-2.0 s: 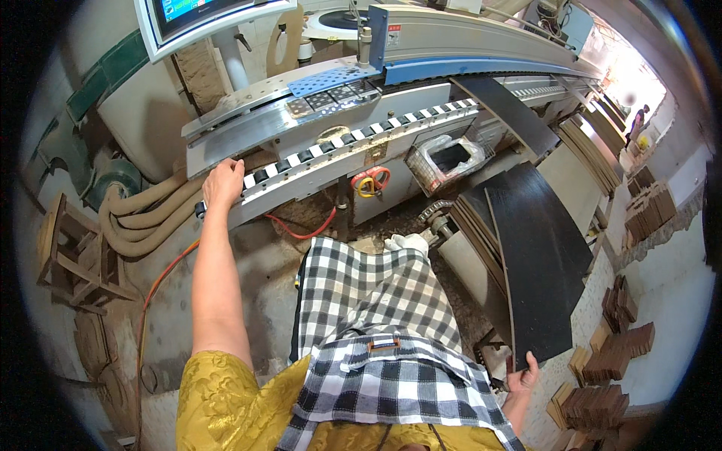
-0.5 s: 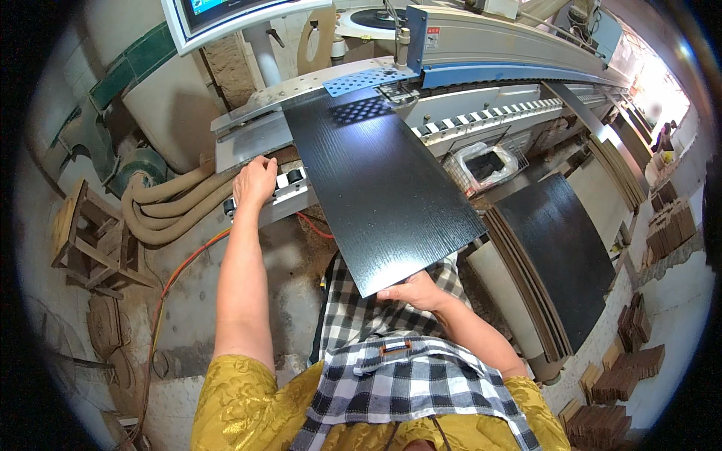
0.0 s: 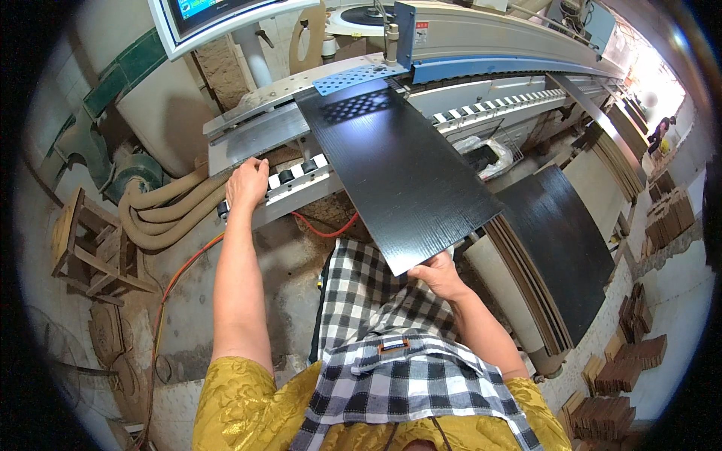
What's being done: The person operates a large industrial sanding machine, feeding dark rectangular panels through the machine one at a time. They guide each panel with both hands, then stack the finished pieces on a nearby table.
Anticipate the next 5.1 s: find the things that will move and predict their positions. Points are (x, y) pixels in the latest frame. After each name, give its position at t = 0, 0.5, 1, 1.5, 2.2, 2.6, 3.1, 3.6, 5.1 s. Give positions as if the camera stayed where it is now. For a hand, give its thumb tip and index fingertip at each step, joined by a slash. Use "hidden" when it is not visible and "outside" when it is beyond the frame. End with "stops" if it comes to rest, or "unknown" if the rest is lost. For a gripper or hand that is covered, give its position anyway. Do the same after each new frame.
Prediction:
black rectangular panel: (395, 171) (456, 152) (571, 108) stops
black rectangular panel: (558, 246) (558, 246) (558, 246) (557, 244) (552, 273) (523, 236) (390, 187) (371, 187) (579, 111)
right hand: (407, 269)/(404, 255) (469, 230)/(461, 240) (571, 278)/(573, 273) (588, 313)/(598, 318) (549, 368)/(546, 363) (545, 348)/(547, 326) (426, 286)/(417, 266) (368, 294)/(362, 279) (576, 295)/(584, 289)

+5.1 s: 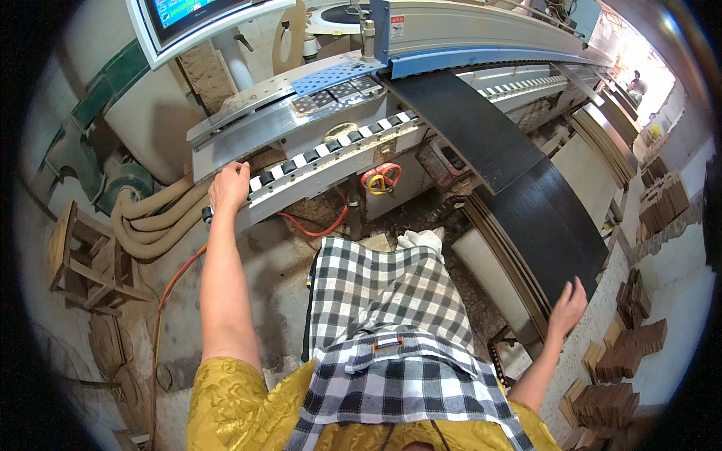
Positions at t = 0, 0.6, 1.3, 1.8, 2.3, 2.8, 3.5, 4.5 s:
black rectangular panel: (549, 237) (547, 234) (549, 257) (525, 247) (381, 194) (335, 184) (392, 156) (560, 90)
right hand: (569, 285)/(577, 278) (577, 306)/(586, 307) (565, 347)/(558, 348) (543, 341)/(544, 324) (438, 268)/(432, 250) (364, 283)/(359, 265) (426, 240)/(422, 233) (578, 308)/(590, 309)

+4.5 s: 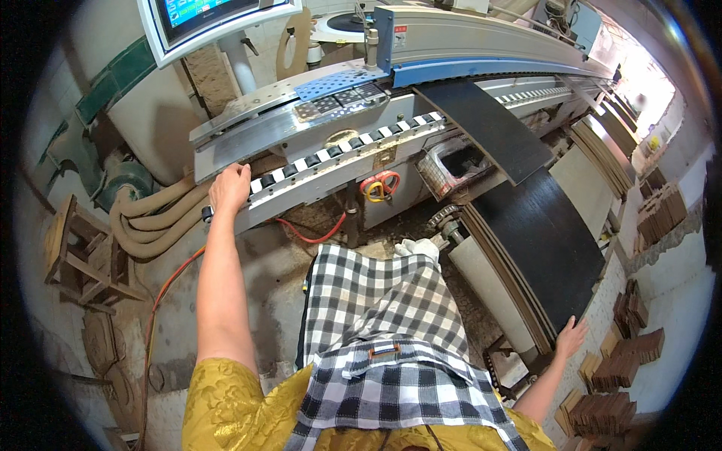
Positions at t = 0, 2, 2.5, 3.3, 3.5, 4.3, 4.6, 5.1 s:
black rectangular panel: (541, 244) (432, 202) (341, 188) (416, 156) (443, 146) (504, 121) stops
black rectangular panel: hidden (537, 246) (537, 246) (537, 246) (537, 246) (541, 245) (541, 244) (526, 281)
right hand: (575, 317)/(587, 318) (496, 300)/(486, 281) (354, 294)/(349, 278) (440, 235)/(431, 240) (474, 219)/(462, 232) (578, 311)/(587, 314) (575, 315)/(581, 324) (527, 363)/(526, 350)

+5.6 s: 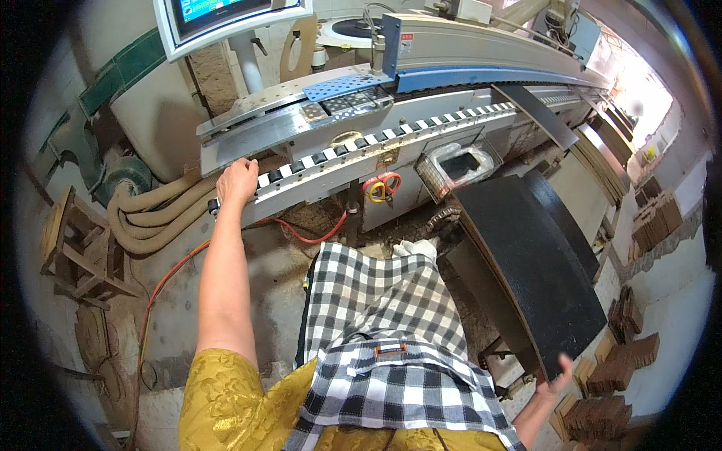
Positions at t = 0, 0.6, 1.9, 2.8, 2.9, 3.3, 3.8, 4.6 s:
black rectangular panel: (532, 265) (425, 198) (415, 161) (487, 132) stops
black rectangular panel: hidden (536, 240) (536, 240) (522, 255) (524, 253) (528, 260) (525, 275) (406, 193)
right hand: (560, 359)/(560, 341) (487, 287)/(480, 271) (435, 233)/(427, 235) (563, 319)/(575, 320) (564, 319)/(575, 322) (561, 330)/(567, 338) (532, 360)/(530, 356) (461, 281)/(454, 267)

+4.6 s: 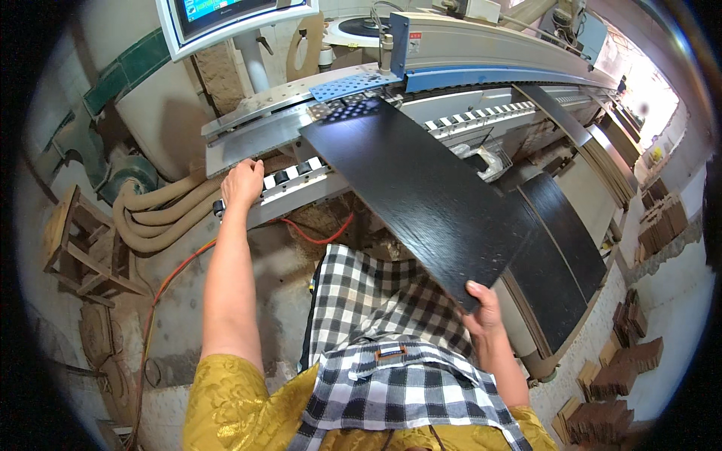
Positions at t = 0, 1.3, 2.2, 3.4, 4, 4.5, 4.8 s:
black rectangular panel: (417, 197) (412, 163) (568, 100) stops
black rectangular panel: (544, 276) (544, 276) (533, 260) (534, 278) (403, 197) (352, 184) (358, 180)
right hand: (470, 286)/(463, 272) (429, 248)/(426, 242) (561, 324)/(577, 324) (540, 371)/(542, 354) (454, 279)/(447, 263) (354, 295)/(348, 286) (361, 292)/(357, 280)

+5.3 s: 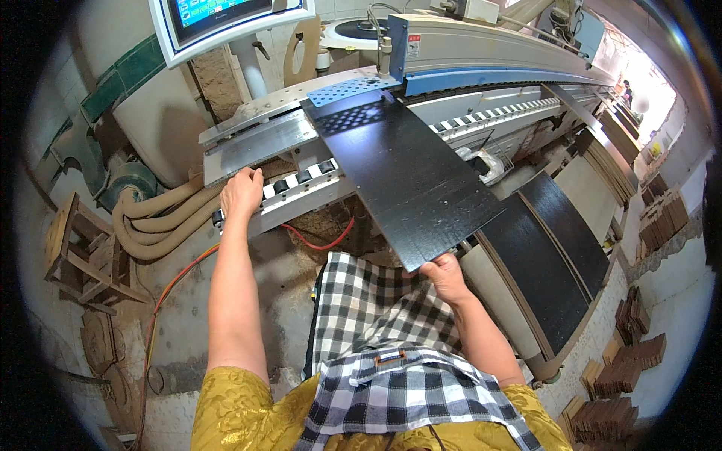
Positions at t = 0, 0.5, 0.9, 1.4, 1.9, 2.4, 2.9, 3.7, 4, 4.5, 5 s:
black rectangular panel: (403, 177) (572, 128) (572, 128) (572, 128) (572, 128) (572, 128) (572, 128) (572, 128) (572, 128) hidden hidden
black rectangular panel: (538, 268) (538, 268) (538, 268) (539, 266) (534, 272) (529, 291) (544, 296) (369, 200) (360, 195) (366, 194) (417, 173)
right hand: (417, 265)/(410, 262) (498, 235)/(485, 243) (568, 326)/(580, 326) (566, 333)/(571, 340) (547, 347)/(555, 347) (535, 373)/(532, 369) (544, 383)/(543, 369) (394, 299)/(371, 289) (357, 299)/(347, 294) (368, 285)/(357, 289) (509, 293)/(501, 288)

